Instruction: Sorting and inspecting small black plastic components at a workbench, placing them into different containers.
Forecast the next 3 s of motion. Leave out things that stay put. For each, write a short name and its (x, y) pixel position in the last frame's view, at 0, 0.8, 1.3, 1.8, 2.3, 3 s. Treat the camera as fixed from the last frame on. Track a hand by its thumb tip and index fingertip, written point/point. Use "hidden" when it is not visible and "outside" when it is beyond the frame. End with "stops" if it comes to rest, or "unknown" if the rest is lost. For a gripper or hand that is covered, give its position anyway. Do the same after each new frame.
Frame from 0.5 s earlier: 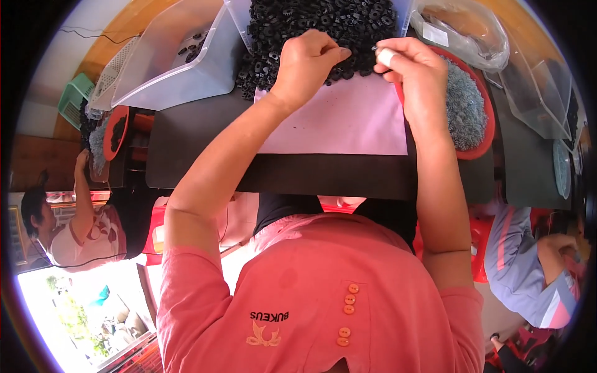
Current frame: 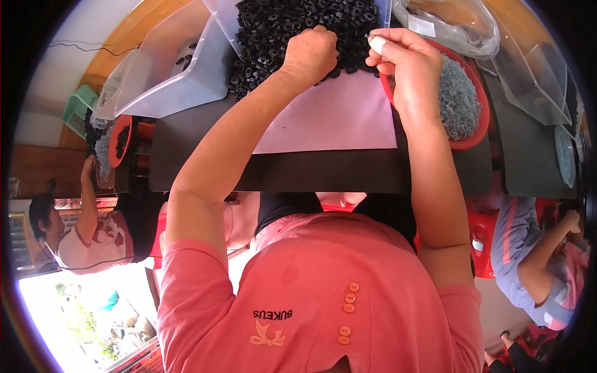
small black plastic ring: hidden hidden hidden (321, 80) (294, 54) (294, 60)
tiny translucent blue-grey plastic insert: (368, 36) (357, 38) (349, 47) (326, 74) hidden hidden
left hand: (336, 54)/(327, 48) (301, 80)/(300, 72) (325, 78)/(319, 75) (317, 83)/(320, 77) (288, 56)/(290, 54) (290, 62)/(293, 60)
right hand: (376, 42)/(374, 37) (367, 41)/(361, 36) (357, 49)/(354, 47) (333, 76)/(330, 71) (322, 73)/(311, 53) (325, 87)/(328, 81)

